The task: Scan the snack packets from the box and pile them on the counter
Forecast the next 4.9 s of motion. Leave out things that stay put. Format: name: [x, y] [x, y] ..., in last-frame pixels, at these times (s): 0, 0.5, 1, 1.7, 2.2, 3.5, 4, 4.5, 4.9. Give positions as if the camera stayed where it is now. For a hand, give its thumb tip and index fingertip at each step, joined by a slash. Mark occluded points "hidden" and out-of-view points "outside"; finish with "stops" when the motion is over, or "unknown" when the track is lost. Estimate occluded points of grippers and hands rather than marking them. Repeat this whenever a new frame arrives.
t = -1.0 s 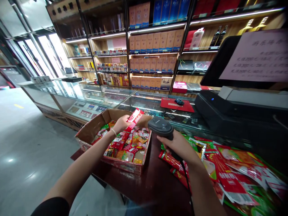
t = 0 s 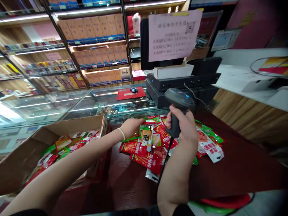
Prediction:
black handheld barcode scanner: [179, 103] [176, 103] [117, 112] [90, 128] [91, 127] [157, 104] [186, 104] [147, 104] [106, 118]
slim red snack packet: [121, 125] [148, 130] [148, 130] [148, 130] [148, 130] [148, 130] [148, 130] [148, 130] hidden
small clear and orange snack packet: hidden hidden hidden hidden [65, 142] [120, 124] [153, 132] stops
left hand: [139, 126]/[145, 123] [139, 128]/[145, 123] [79, 133]/[81, 130] [72, 163]/[75, 149] [64, 141]/[67, 138] [121, 121]/[120, 120] [151, 123]/[153, 120] [109, 119]/[111, 116] [84, 136]/[85, 132]
right hand: [170, 107]/[172, 113] [167, 107]/[168, 112] [108, 122]/[115, 123] [82, 139]/[93, 141] [82, 139]/[93, 139] [149, 111]/[152, 114] [177, 109]/[175, 111] [138, 113]/[142, 115] [99, 129]/[106, 130]

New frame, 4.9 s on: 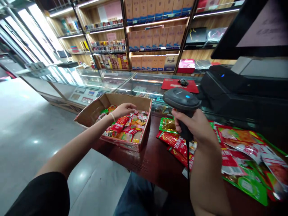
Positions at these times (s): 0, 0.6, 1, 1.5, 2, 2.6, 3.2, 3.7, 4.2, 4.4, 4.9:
black handheld barcode scanner: [182, 103] [172, 102] [172, 102] [174, 102] [201, 116] [234, 161] outside outside [197, 114] [165, 109] [140, 110]
red-edged orange snack pouch: hidden [139, 124] [133, 111] [135, 98] [155, 115] [178, 122] [208, 131] [220, 137] [214, 136] [211, 136] [211, 136]
left hand: [136, 112]/[136, 109] [136, 129]/[135, 117] [131, 112]/[130, 111] [134, 105]/[130, 101] [164, 120]/[161, 120] [185, 120]/[188, 119] [202, 122]/[203, 122] [212, 132]/[219, 130] [151, 118]/[153, 112] [121, 116]/[121, 111] [124, 130]/[122, 124]
right hand: [172, 112]/[175, 115] [163, 109]/[166, 113] [164, 108]/[167, 113] [166, 109]/[169, 115] [192, 124]/[194, 127] [232, 175]/[223, 151] outside outside [187, 123]/[198, 133] [159, 119]/[168, 124] [136, 118]/[142, 120]

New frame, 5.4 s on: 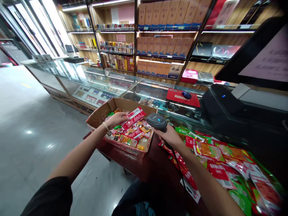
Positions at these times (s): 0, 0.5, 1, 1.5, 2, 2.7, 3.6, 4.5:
black handheld barcode scanner: [157, 122] [171, 128] [207, 139] [239, 161] [228, 156] [206, 140] [163, 128] [173, 130]
long red snack packet: [134, 118] [146, 120] [175, 130] [190, 146] [198, 149] [203, 146] stops
long red snack packet: hidden hidden hidden [140, 135] [140, 135] hidden [139, 133] [135, 112]
left hand: [131, 119]/[130, 119] [142, 123]/[141, 121] [163, 134]/[165, 127] [180, 151]/[184, 145] [182, 151]/[185, 144] [172, 138]/[176, 133] [136, 138]/[136, 133] [136, 115]/[135, 114]
right hand: [153, 130]/[156, 129] [167, 137]/[169, 128] [199, 146]/[199, 144] [230, 166]/[231, 169] [219, 161]/[222, 165] [197, 146]/[205, 154] [157, 135]/[163, 138] [167, 138]/[169, 129]

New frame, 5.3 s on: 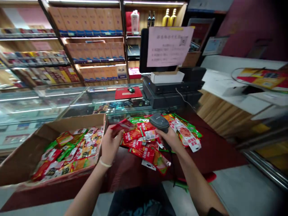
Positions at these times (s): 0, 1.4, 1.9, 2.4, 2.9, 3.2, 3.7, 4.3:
black handheld barcode scanner: [159, 123] [189, 129] [124, 125] [98, 129] [98, 126] [104, 124] [117, 124] [138, 127]
long red snack packet: [121, 126] [159, 133] hidden hidden hidden hidden hidden hidden
red-edged orange snack pouch: [83, 164] [83, 164] [83, 164] [83, 164] [84, 164] [78, 145] [69, 136] [112, 124]
left hand: [123, 132]/[121, 127] [159, 131]/[162, 128] [94, 136]/[95, 131] [78, 155]/[83, 152] [82, 164]/[85, 161] [78, 145]/[77, 143] [63, 125]/[75, 129] [109, 122]/[110, 119]
right hand: [155, 129]/[158, 129] [181, 134]/[185, 142] [118, 134]/[126, 138] [92, 139]/[102, 140] [93, 135]/[101, 136] [98, 132]/[107, 135] [111, 133]/[119, 138] [132, 136]/[137, 135]

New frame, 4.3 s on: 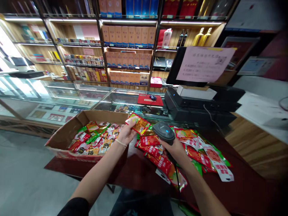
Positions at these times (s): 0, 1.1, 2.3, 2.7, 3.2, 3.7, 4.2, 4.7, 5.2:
black handheld barcode scanner: [164, 133] [228, 153] [221, 151] [166, 132] [126, 125] [122, 123] [125, 123] [132, 123] [150, 126]
red-edged orange snack pouch: [138, 124] [192, 133] [196, 149] stops
green-edged snack pouch: hidden hidden hidden [96, 134] [96, 134] [100, 131] [102, 127] [104, 117] [123, 120]
left hand: [136, 122]/[136, 120] [183, 135]/[186, 135] [186, 143]/[188, 140] [130, 132]/[132, 129] [95, 128]/[96, 127] [101, 137]/[100, 129] [100, 130]/[100, 130] [100, 119]/[97, 117] [118, 121]/[119, 118]
right hand: [158, 139]/[162, 141] [218, 155]/[220, 163] [211, 153]/[214, 164] [159, 138]/[163, 143] [121, 132]/[127, 136] [117, 129]/[123, 131] [120, 129]/[125, 131] [127, 129]/[132, 132] [144, 132]/[148, 131]

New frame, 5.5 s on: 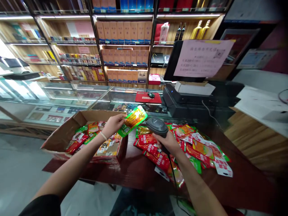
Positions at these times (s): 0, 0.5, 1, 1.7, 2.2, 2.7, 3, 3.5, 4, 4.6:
black handheld barcode scanner: [157, 127] [189, 129] [218, 140] [172, 126] [122, 124] [111, 125] [111, 124] [113, 124] [120, 123] [154, 128]
green-edged snack pouch: [133, 121] [153, 122] [181, 133] stops
red-edged orange snack pouch: [93, 128] [93, 128] [93, 128] [93, 128] [93, 128] [93, 128] [92, 125] [98, 125] [95, 119] [123, 122]
left hand: [126, 120]/[127, 118] [148, 122]/[149, 120] [177, 138]/[179, 136] [134, 121]/[135, 119] [93, 128]/[94, 126] [94, 138]/[93, 135] [96, 133]/[95, 126] [98, 127]/[97, 127] [91, 120]/[91, 122] [122, 125]/[121, 122]
right hand: [152, 134]/[155, 135] [183, 134]/[184, 139] [208, 141]/[210, 151] [165, 132]/[169, 138] [117, 130]/[123, 135] [107, 132]/[113, 134] [107, 132]/[113, 134] [109, 131]/[114, 133] [115, 129]/[121, 127] [150, 135]/[154, 136]

